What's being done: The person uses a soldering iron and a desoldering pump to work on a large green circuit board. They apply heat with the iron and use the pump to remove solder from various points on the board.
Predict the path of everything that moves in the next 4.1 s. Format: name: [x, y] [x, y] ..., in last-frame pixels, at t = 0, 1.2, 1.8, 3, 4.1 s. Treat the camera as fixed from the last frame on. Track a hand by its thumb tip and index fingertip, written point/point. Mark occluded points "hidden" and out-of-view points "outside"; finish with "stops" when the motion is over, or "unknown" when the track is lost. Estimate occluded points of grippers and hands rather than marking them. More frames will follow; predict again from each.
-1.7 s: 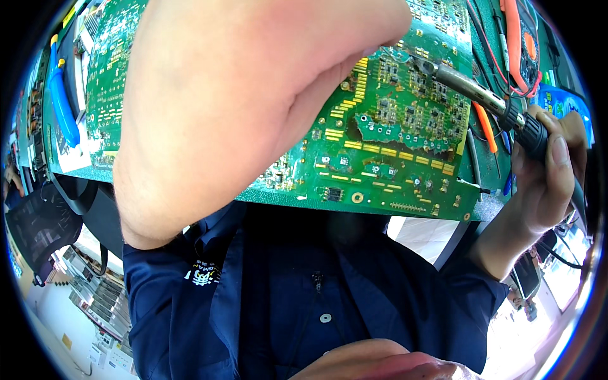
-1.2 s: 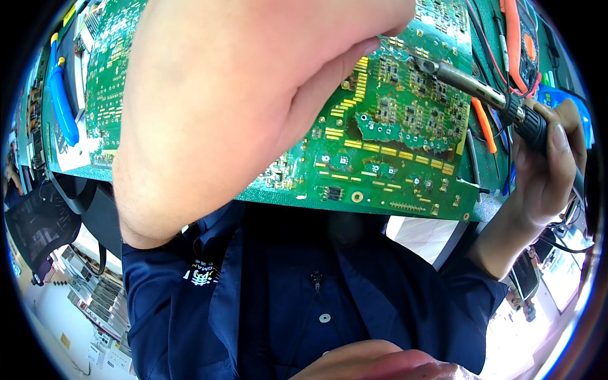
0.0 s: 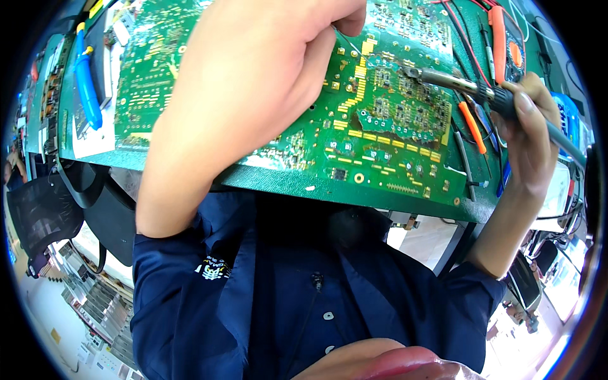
soldering iron: [494, 97] [495, 76] [477, 67] [496, 90] [508, 68]
blue desoldering pump: [85, 78] [91, 75] [37, 130] [328, 72] [36, 187]
right hand: [523, 93]/[505, 91] [511, 68]/[507, 80] [505, 69]/[497, 83] [516, 75]/[515, 98] [536, 76]/[512, 61]

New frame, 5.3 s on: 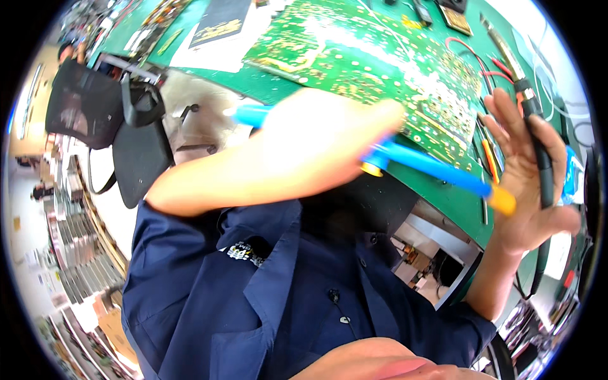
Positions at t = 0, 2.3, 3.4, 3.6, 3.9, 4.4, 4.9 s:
soldering iron: [528, 103] [530, 104] [504, 126] [504, 127] [505, 130] [503, 127] [505, 133]
blue desoldering pump: [380, 150] [229, 8] stops
solder wire: hidden [409, 67] [429, 85] stops
left hand: [362, 143]/[370, 121] [406, 68]/[427, 62] [429, 65]/[434, 63] [429, 68]/[434, 66] stops
right hand: [578, 230]/[540, 111] [543, 115]/[530, 96] [528, 125]/[515, 121] [525, 127]/[513, 123] [526, 128]/[515, 124] [524, 129]/[513, 120] [525, 134]/[517, 127]

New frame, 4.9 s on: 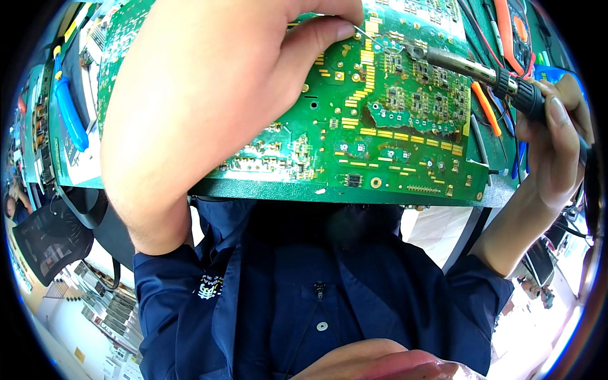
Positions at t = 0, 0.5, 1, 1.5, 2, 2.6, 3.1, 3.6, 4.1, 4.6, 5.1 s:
soldering iron: [517, 89] [515, 83] [514, 80] [513, 78] [513, 77] [511, 77] [515, 70] [517, 72] [509, 64] [516, 73] [515, 71]
blue desoldering pump: [64, 100] [64, 100] [64, 100] [64, 100] [64, 100] [64, 100] [64, 100] [75, 79] hidden [459, 296] [468, 370]
solder wire: [366, 34] [366, 30] [369, 29] [368, 27] [369, 27] [332, 16] outside outside stops
left hand: [355, 26]/[360, 14] [360, 25]/[360, 13] [361, 28]/[365, 14] [365, 20]/[368, 10] [361, 20]/[366, 10] [309, 1]/outside [123, 80]/[101, 47] [68, 65]/[65, 81] unknown
right hand: [553, 103]/[534, 77] [554, 91]/[533, 87] [555, 91]/[533, 91] [553, 93]/[528, 71] [552, 91]/[528, 70] [544, 82]/[532, 91] [531, 63]/[524, 70] [533, 62]/[534, 82] [533, 64]/[521, 70] [539, 65]/[540, 89] [537, 60]/[542, 84]

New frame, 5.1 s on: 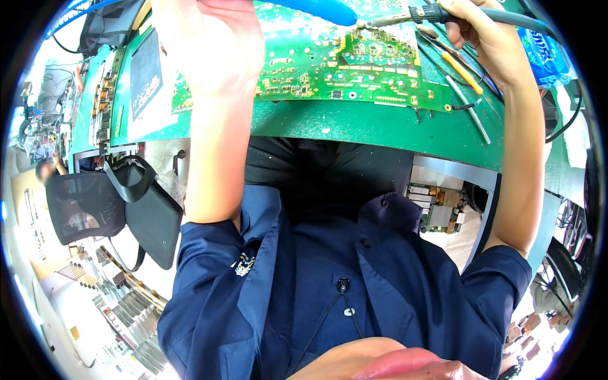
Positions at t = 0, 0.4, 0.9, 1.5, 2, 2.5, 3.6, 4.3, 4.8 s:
soldering iron: [433, 12] [435, 14] [435, 15] outside [475, 4] [442, 41] [392, 43] [383, 42] [394, 40]
blue desoldering pump: [290, 3] [312, 12] [156, 40] [105, 169] [137, 112] [151, 102] [158, 100] stops
left hand: outside outside [93, 72]/[126, 31] [70, 182]/[71, 164] [160, 101]/[146, 96] [169, 91]/[154, 86] [173, 92]/[167, 82] stops
right hand: outside/[456, 10] outside/[458, 12] outside/[459, 14] [512, 0]/outside [513, 7]/outside [478, 45]/[456, 12] [405, 62]/[391, 30] [397, 60]/[384, 31] [411, 59]/[405, 30]

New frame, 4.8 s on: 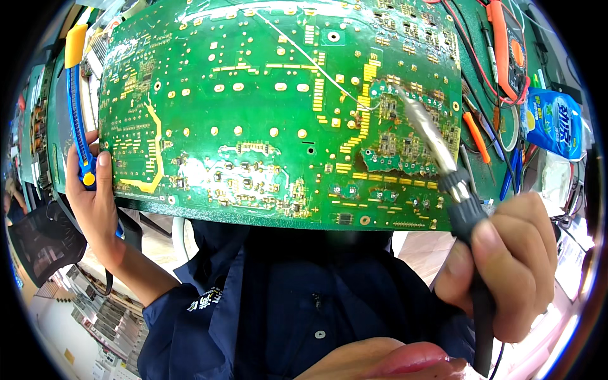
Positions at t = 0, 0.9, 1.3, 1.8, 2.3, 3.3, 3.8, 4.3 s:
soldering iron: [463, 201] [453, 201] [436, 207] [436, 206] [575, 134] outside outside hidden
blue desoldering pump: [86, 167] [86, 171] [85, 169] [89, 167] [72, 199] [220, 307] [224, 271] [83, 168]
large green circuit board: [280, 106] [279, 109] [277, 107] [261, 117] [224, 129] stops
left hand: [101, 150]/[95, 134] [101, 153]/[94, 137] [101, 153]/[94, 137] [106, 149]/[99, 135] [91, 184]/[76, 173] [356, 307]/[359, 304] [374, 312]/[380, 300] [108, 181]/[73, 153]
right hand: [468, 249]/[492, 235] [455, 237]/[475, 226] [434, 237]/[450, 230] [455, 234]/[468, 232] unknown

